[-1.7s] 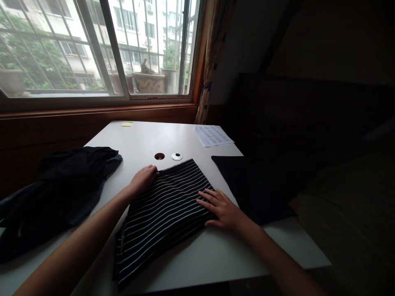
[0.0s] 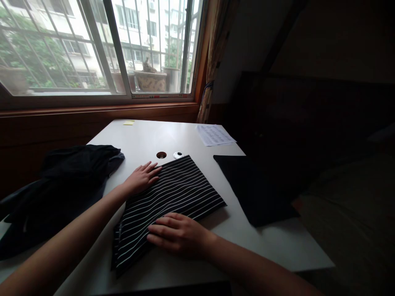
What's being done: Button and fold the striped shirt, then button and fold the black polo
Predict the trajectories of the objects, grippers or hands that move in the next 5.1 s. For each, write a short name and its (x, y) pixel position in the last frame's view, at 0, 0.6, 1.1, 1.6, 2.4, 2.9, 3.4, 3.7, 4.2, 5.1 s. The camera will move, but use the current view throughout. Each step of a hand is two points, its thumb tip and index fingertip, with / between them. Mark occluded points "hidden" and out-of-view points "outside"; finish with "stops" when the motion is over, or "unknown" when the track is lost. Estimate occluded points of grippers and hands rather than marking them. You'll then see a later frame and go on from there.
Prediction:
left hand: (158, 178)/(162, 168) (158, 177)/(162, 167) (187, 176)/(192, 166) (193, 170)/(195, 161) (198, 175)/(199, 166) (185, 164)/(186, 155) (182, 182)/(186, 169) (190, 236)/(202, 210) (165, 254)/(178, 224) (166, 233)/(177, 210)
right hand: (161, 245)/(150, 239) (158, 257)/(149, 251) (185, 210)/(183, 190) (190, 226)/(186, 201) (203, 200)/(202, 183) unknown

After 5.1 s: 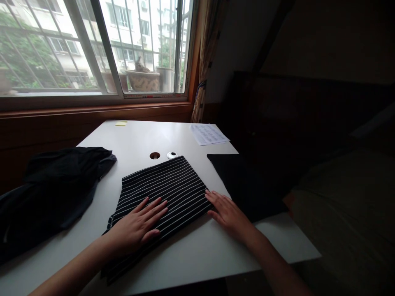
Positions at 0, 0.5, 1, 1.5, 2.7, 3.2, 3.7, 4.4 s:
black and white striped shirt: (160, 207) (160, 207) (160, 207) (160, 207) (160, 207) (159, 205) (160, 205) (170, 211)
left hand: (159, 234)/(170, 210) (124, 238)/(131, 213) (142, 214)/(148, 192) (135, 204)/(136, 186) (142, 172)/(143, 164) (137, 169)/(138, 166) (140, 179)/(138, 177) (124, 224)/(113, 232)
right hand: (208, 213)/(204, 195) (210, 206)/(203, 196) (210, 206)/(203, 195) (211, 206)/(204, 195) (211, 205)/(204, 195) (206, 213)/(200, 199) (209, 195)/(199, 194) (205, 175)/(194, 166)

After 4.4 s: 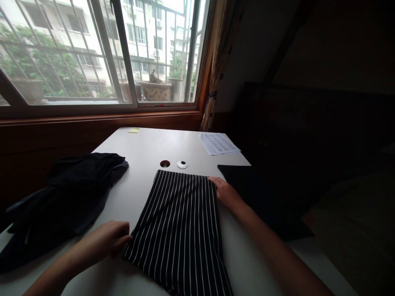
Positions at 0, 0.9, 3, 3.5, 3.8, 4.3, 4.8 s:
black and white striped shirt: (180, 224) (192, 230) (265, 192) (265, 195) (266, 196) (266, 201) (265, 201)
left hand: (134, 235)/(123, 242) (154, 257)/(161, 237) (231, 164)/(222, 160) (246, 196)/(233, 180) (248, 208)/(240, 188) (243, 217)/(242, 196) (243, 204)/(243, 202)
right hand: (217, 187)/(205, 177) (226, 236)/(224, 210) (288, 186)/(285, 185) (288, 198)/(288, 197) (289, 201)/(292, 197) (298, 213)/(301, 206) (289, 198)/(285, 189)

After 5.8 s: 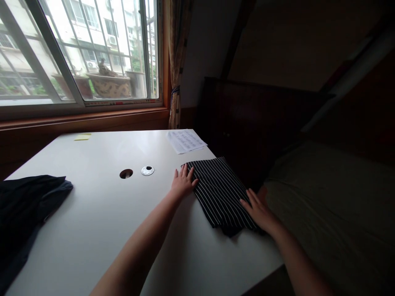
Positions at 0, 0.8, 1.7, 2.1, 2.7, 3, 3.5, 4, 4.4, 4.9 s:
left hand: (198, 180)/(193, 167) (211, 265)/(219, 241) (141, 254)/(154, 238) stops
right hand: (242, 200)/(246, 190) (211, 202)/(210, 187) (187, 174)/(189, 164) (174, 185)/(173, 174) (211, 162)/(212, 160) (214, 160)/(219, 157) (177, 177)/(179, 168) (222, 182)/(224, 176) (246, 201)/(248, 195) (209, 206)/(208, 189)

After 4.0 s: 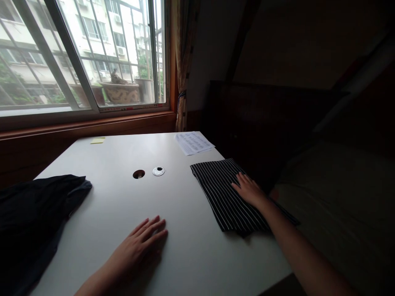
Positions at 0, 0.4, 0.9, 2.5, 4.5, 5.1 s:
black polo shirt: (38, 198) (38, 198) (38, 198) (38, 198) (25, 211) (32, 212)
left hand: (157, 248)/(168, 232) (157, 249)/(169, 232) (157, 249)/(168, 233) (157, 252)/(168, 233) (11, 233)/outside (72, 201)/(71, 204)
right hand: (233, 182)/(234, 176) (259, 201)/(260, 195) (220, 205)/(219, 189) (260, 207)/(271, 195) (197, 230)/(189, 224) (197, 231)/(189, 224)

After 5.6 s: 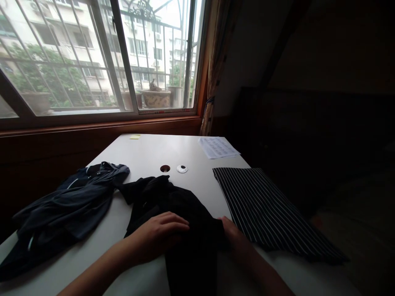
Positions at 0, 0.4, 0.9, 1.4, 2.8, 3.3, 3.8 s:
black polo shirt: (179, 218) (183, 218) (184, 223) (154, 226) (178, 229) (173, 225) (145, 208)
left hand: (179, 240)/(193, 232) (138, 233)/(148, 213) (134, 208)/(137, 205) (102, 191)/(98, 186) (122, 227)/(120, 222) (118, 221)/(122, 208) (102, 149)/(104, 143)
right hand: (218, 237)/(209, 224) (231, 223)/(224, 218) (231, 232)/(221, 228) (186, 192)/(183, 189) (213, 207)/(210, 193) (223, 196)/(226, 198) (236, 149)/(235, 148)

